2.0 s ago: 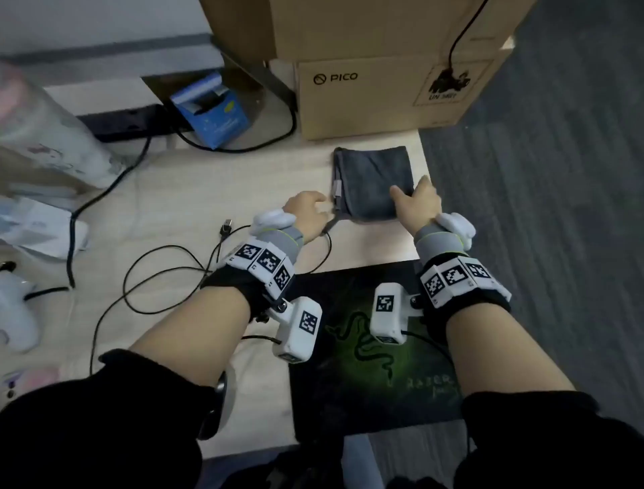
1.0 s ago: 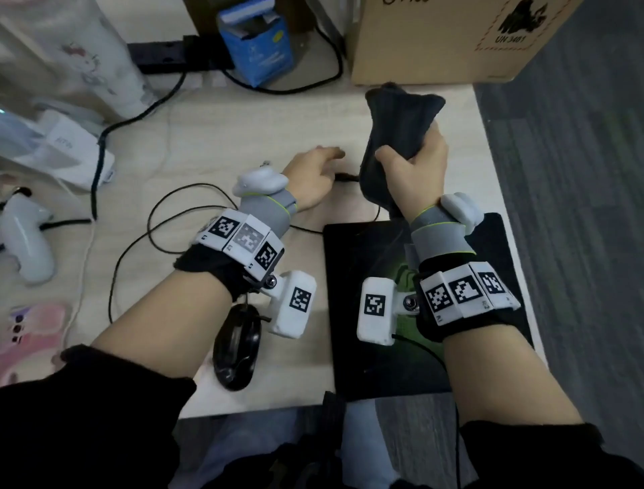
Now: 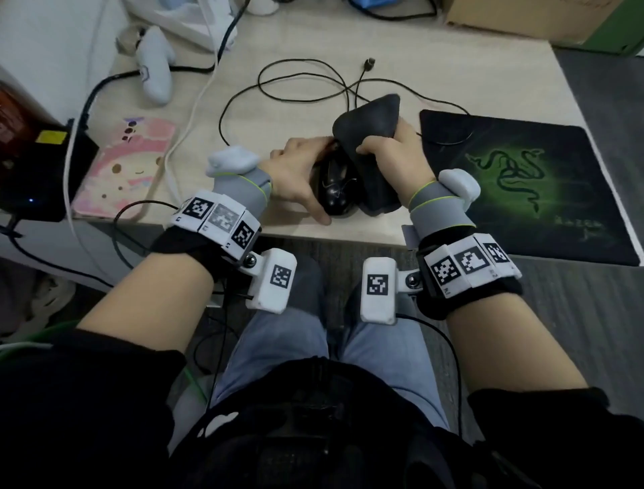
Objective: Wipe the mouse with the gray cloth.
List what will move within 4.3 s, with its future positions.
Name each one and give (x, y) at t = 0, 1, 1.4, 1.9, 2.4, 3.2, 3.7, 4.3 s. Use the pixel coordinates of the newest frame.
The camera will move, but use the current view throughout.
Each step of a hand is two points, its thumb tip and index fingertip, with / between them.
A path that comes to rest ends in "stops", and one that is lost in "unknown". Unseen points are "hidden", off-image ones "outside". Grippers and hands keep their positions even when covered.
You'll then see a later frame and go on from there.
gray cloth: (368, 146) (368, 156) (361, 161) (370, 199) (422, 139) (424, 83) (397, 92) (386, 101)
black computer mouse: (337, 184) (346, 182) (347, 183) (343, 167) (356, 181) (392, 85) (374, 85) (366, 90)
left hand: (331, 228)/(335, 144) (364, 221)/(339, 155) (364, 220)/(336, 152) (358, 206)/(335, 143) (362, 227)/(340, 157) (416, 142)/(390, 46) (399, 135)/(378, 52) (386, 127)/(375, 56)
right hand: (356, 147)/(358, 130) (354, 161)/(356, 166) (344, 169)/(349, 177) (379, 216)/(395, 226) (429, 119)/(433, 130) (443, 46)/(387, 69) (379, 44)/(357, 58) (362, 66)/(354, 57)

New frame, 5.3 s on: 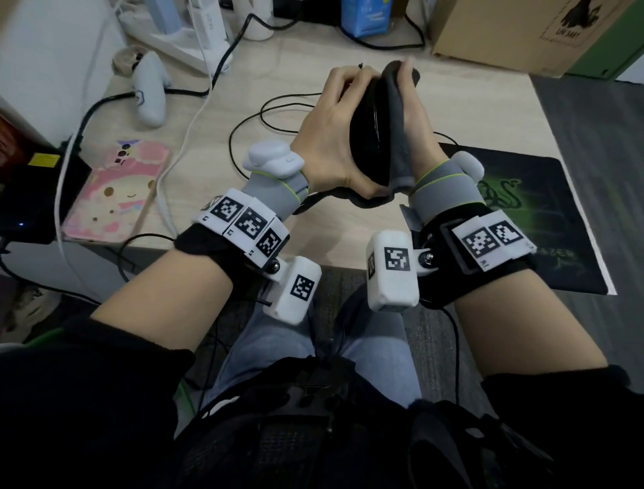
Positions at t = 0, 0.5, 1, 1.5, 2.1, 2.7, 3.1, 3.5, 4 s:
gray cloth: (397, 129) (392, 121) (384, 122) (380, 143) (379, 125) (385, 123) (374, 137) (385, 133) (392, 121)
black computer mouse: (370, 131) (365, 126) (360, 135) (355, 123) (357, 119) (364, 112) (353, 104) (358, 105) (367, 131)
left hand: (393, 189)/(379, 92) (397, 183)/(377, 81) (383, 188)/(373, 89) (383, 181)/(367, 84) (393, 167)/(369, 79) (397, 177)/(373, 75) (389, 154)/(357, 70) (391, 148)/(353, 61) (389, 179)/(361, 71)
right hand: (391, 64)/(356, 90) (378, 50)/(352, 95) (350, 64)/(363, 89) (361, 84)/(352, 98) (379, 75)/(360, 103) (396, 63)/(367, 102) (350, 117)/(352, 110) (386, 89)/(366, 114) (375, 76)/(397, 122)

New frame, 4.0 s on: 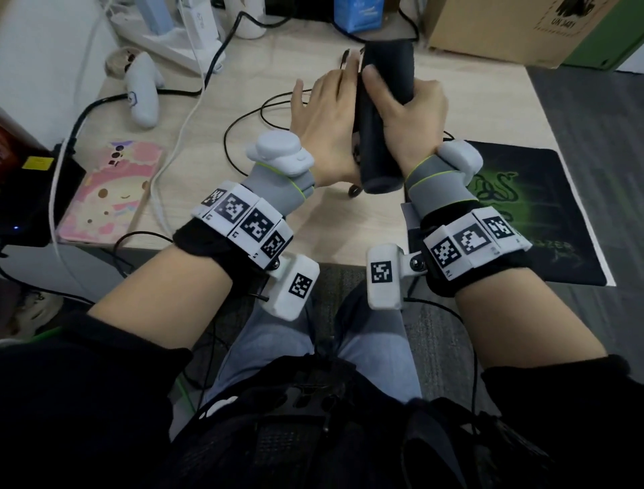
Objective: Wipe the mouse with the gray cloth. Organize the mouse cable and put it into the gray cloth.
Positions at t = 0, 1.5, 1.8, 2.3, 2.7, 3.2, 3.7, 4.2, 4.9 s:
gray cloth: (382, 116) (379, 123) (381, 124) (381, 120) (369, 127) (378, 129) (388, 138) (387, 169) (362, 162)
black computer mouse: (358, 126) (355, 131) (359, 147) (354, 135) (346, 82) (353, 119) (353, 137) (340, 191) (320, 210)
black mouse cable: (266, 109) (266, 109) (266, 109) (266, 109) (266, 109) (266, 109) (266, 109) (266, 109) (286, 120)
left hand: (382, 174)/(351, 66) (381, 187)/(358, 60) (377, 200)/(362, 73) (377, 195)/(366, 82) (371, 136)/(341, 62) (355, 138)/(342, 121) (373, 163)/(357, 121) (344, 228)/(340, 177) (281, 158)/(279, 155)
right hand: (364, 71)/(388, 116) (361, 58)/(333, 80) (360, 51)/(332, 96) (380, 66)/(369, 98) (368, 73)/(358, 101) (367, 82)/(374, 100) (374, 87)/(380, 121) (391, 117)/(389, 145) (359, 109)/(354, 132)

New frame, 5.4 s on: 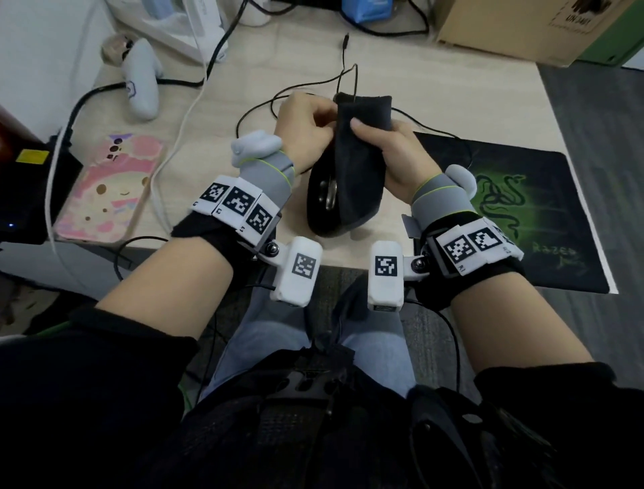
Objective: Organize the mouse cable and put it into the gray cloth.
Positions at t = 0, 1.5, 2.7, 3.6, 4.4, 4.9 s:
gray cloth: (360, 159) (397, 78) (414, 63) (404, 69) (402, 87) (399, 83)
black computer mouse: (324, 197) (312, 203) stops
black mouse cable: (312, 89) (363, 65) (353, 88) (367, 78) (364, 101) (366, 108)
left hand: (339, 127)/(347, 135) (356, 94)/(368, 105) (335, 107)/(338, 120) (360, 93)/(358, 117) (372, 100)/(372, 109) (357, 116)/(364, 127)
right hand: (350, 128)/(341, 128) (400, 36)/(400, 42) (420, 25)/(422, 19) (407, 22)/(408, 25) (410, 43)/(411, 46) (406, 32)/(407, 42)

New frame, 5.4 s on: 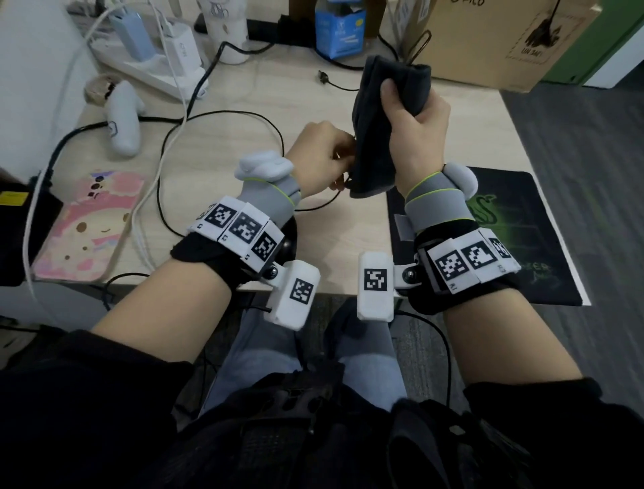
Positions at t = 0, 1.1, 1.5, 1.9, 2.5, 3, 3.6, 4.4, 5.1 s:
gray cloth: (378, 125) (385, 115) (382, 118) (394, 112) (400, 108) (391, 113) (391, 104) (398, 100) (371, 119)
black mouse cable: (339, 161) (255, 118) (254, 118) (316, 156) (317, 151) (324, 156) (322, 154) (328, 154) (328, 171)
left hand: (346, 159)/(355, 169) (346, 163)/(352, 181) (346, 157)/(351, 170) (311, 168)/(309, 182) (317, 161)/(316, 178) (321, 168)/(315, 183) (316, 169)/(308, 184) (329, 170)/(327, 180) (313, 185)/(317, 195)
right hand: (380, 83)/(380, 89) (388, 74)/(388, 81) (387, 79)/(385, 85) (404, 71)/(403, 75) (409, 67)/(406, 70) (396, 71)/(399, 74) (401, 59)/(397, 67) (411, 58)/(402, 66) (372, 82)/(372, 88)

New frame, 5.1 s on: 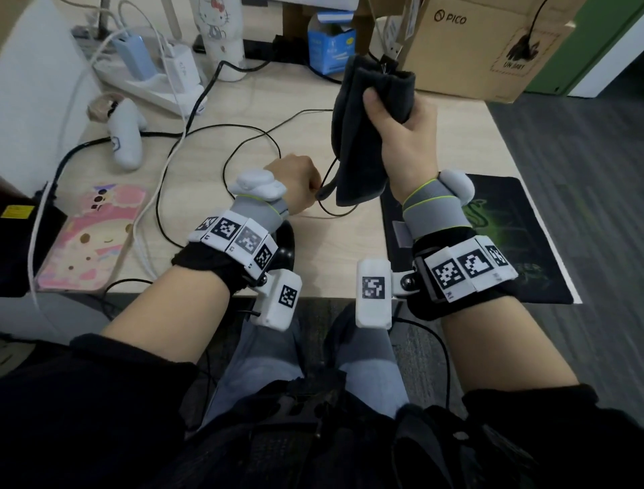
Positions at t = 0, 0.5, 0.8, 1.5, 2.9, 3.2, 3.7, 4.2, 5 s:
gray cloth: (363, 129) (376, 118) (360, 149) (365, 156) (364, 161) (362, 162) (363, 156) (373, 153) (356, 174)
black mouse cable: (324, 179) (271, 138) (301, 114) (314, 192) (269, 140) (267, 140) (266, 139) (299, 200) (317, 185)
left hand: (310, 193)/(313, 202) (324, 199)/(313, 202) (298, 145)/(319, 132) (340, 142)/(351, 115) (356, 156)/(351, 135) (356, 156)/(351, 134) (362, 146)/(344, 137) (348, 155)/(335, 131) (330, 143)/(326, 147)
right hand: (363, 96)/(363, 101) (386, 66)/(378, 95) (357, 115)/(359, 114) (353, 115)/(347, 120) (362, 135)/(358, 130) (362, 129)/(352, 126) (365, 118)/(354, 120) (385, 118)/(373, 119) (343, 135)/(344, 148)

